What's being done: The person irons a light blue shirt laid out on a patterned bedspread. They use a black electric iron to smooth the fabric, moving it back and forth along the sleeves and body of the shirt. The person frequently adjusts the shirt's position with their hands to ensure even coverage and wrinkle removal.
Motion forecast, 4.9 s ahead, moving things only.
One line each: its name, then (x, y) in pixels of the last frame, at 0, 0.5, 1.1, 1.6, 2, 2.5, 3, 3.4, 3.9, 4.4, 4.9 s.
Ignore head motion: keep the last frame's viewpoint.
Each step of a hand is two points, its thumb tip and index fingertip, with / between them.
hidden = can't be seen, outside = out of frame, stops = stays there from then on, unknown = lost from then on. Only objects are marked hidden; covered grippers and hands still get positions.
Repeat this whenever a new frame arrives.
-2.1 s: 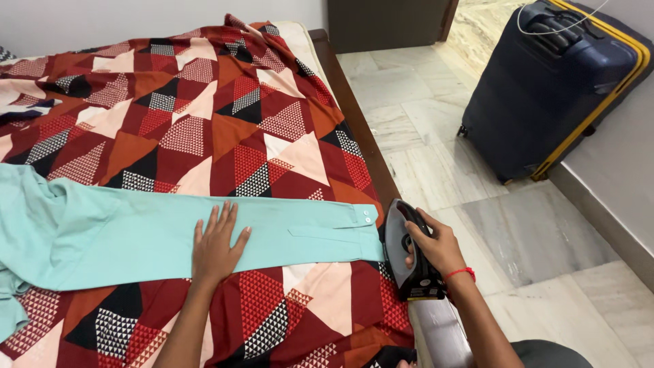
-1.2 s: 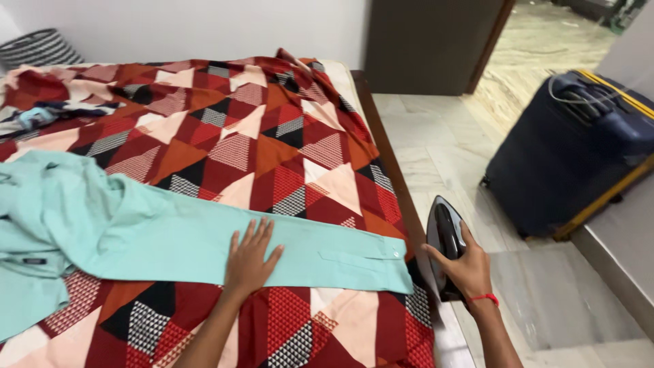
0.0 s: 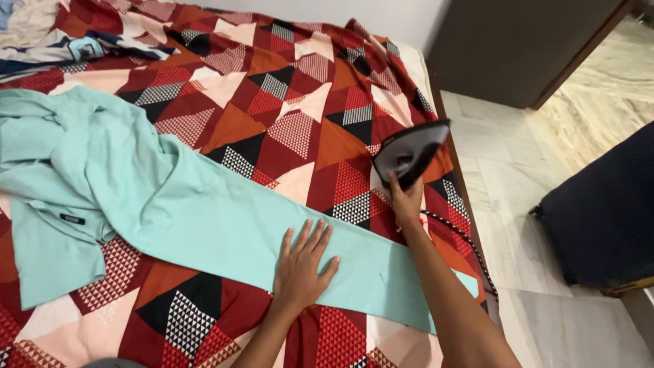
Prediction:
light blue shirt: (169, 199) (169, 199) (169, 199) (169, 199) (169, 199) (169, 199) (169, 199) (167, 194) (171, 192) (167, 187) (128, 214)
left hand: (338, 256)/(328, 223) (336, 256)/(328, 224) (336, 256)/(328, 225) (336, 257)/(328, 225) (335, 258)/(326, 226) (336, 258)/(328, 226) (234, 254)/(232, 227) (155, 245)/(124, 227) (155, 218)/(130, 223) (140, 213)/(143, 212) (15, 231)/(26, 223)
right hand: (392, 173)/(405, 162) (385, 177)/(402, 170) (387, 179)/(410, 170) (381, 179)/(408, 167) (387, 177)/(428, 161) (438, 321)/(464, 285) (456, 343)/(452, 310) (467, 329)/(457, 299) (459, 322)/(453, 297) (471, 327)/(456, 298) (484, 351)/(470, 331)

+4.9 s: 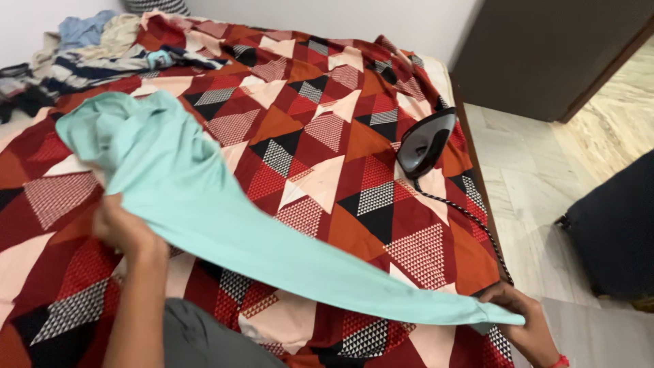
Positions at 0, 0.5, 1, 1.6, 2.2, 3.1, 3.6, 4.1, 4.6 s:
light blue shirt: (189, 189) (219, 161) (255, 165) (261, 168) stops
left hand: (119, 189)/(123, 185) (247, 103)/(237, 108) (280, 112)/(265, 114) (352, 185)/(348, 174) (359, 191)/(344, 164) (413, 232)/(394, 198) (434, 247)/(417, 211) stops
right hand: (498, 318)/(485, 300) (495, 296)/(491, 293) (495, 294)/(494, 298) (507, 281)/(508, 294) (499, 288)/(507, 295) (437, 279)/(479, 257) (442, 279)/(482, 259) (426, 197)/(458, 175) (421, 156)/(431, 158)

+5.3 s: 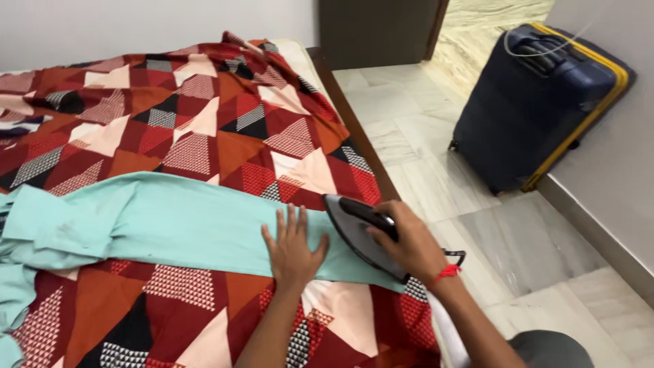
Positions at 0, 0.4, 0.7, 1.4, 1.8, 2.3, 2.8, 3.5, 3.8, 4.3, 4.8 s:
black electric iron: (368, 235) (366, 249) (366, 241) (343, 243) (327, 251) (280, 256) (359, 256) (309, 249) (235, 253) (163, 251) (194, 251)
light blue shirt: (118, 225) (118, 225) (118, 225) (113, 226) (110, 229) (107, 227) (110, 226) (105, 225) (97, 233) (86, 233) (91, 235)
left hand: (325, 235)/(299, 207) (288, 215)/(281, 204) (178, 228)/(172, 230) (146, 251)/(134, 259) (129, 264)/(135, 256) (132, 248)/(134, 254) (128, 252)/(135, 256) (124, 251)/(131, 256) (124, 252)/(131, 257) (117, 253)/(123, 264) (123, 257)/(127, 269)
right hand: (369, 230)/(377, 208) (360, 240)/(362, 221) (353, 226)/(356, 210) (335, 236)/(333, 216) (322, 244)/(318, 223) (278, 251)/(271, 231) (358, 248)/(354, 225) (310, 244)/(307, 220) (230, 247)/(222, 226) (155, 246)/(145, 228) (187, 247)/(178, 228)

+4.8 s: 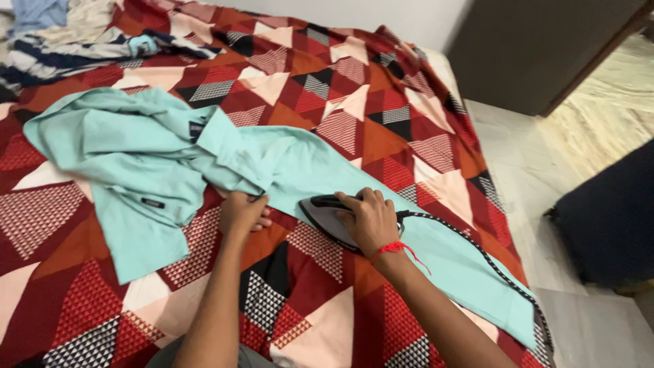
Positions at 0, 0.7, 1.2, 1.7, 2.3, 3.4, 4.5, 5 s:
black electric iron: (339, 220) (455, 265) (390, 237) (320, 200) (379, 225) (348, 193) (337, 180) (327, 166)
right hand: (340, 214)/(338, 194) (457, 255)/(459, 235) (390, 227)/(393, 206) (318, 191)/(319, 171) (377, 212)/(380, 191) (348, 179)/(352, 160) (331, 162)/(342, 146) (325, 146)/(333, 132)

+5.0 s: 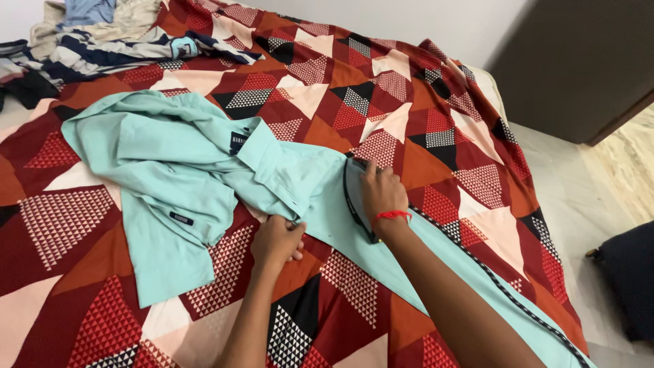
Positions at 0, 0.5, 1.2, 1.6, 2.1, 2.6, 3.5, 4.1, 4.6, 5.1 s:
black electric iron: (365, 198) (370, 244) (355, 216) (354, 201) (357, 211) (360, 197) (362, 192) (375, 230) (389, 240) (379, 217)
right hand: (365, 177)/(376, 161) (374, 228)/(381, 205) (365, 193)/(370, 182) (363, 177)/(367, 175) (369, 189)/(373, 178) (371, 174)/(374, 171) (366, 168)/(375, 167) (376, 205)/(385, 199) (387, 215)/(405, 200) (376, 193)/(391, 188)

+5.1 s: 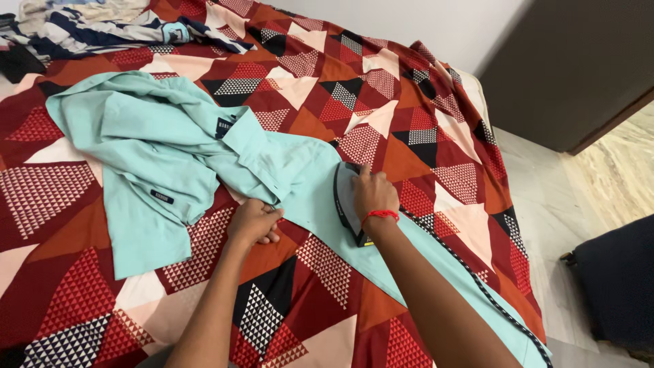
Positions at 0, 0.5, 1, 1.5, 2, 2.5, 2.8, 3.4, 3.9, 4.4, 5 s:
black electric iron: (356, 201) (374, 241) (379, 238) (372, 221) (377, 246) (366, 237) (355, 229) (356, 247) (348, 235) (345, 247) (341, 231)
right hand: (353, 178)/(369, 175) (371, 217)/(386, 199) (376, 216)/(393, 199) (369, 201)/(381, 183) (371, 230)/(381, 216) (357, 220)/(375, 215) (345, 210)/(366, 207) (345, 239)/(364, 232) (336, 216)/(358, 215) (328, 239)/(347, 230) (331, 211)/(355, 215)

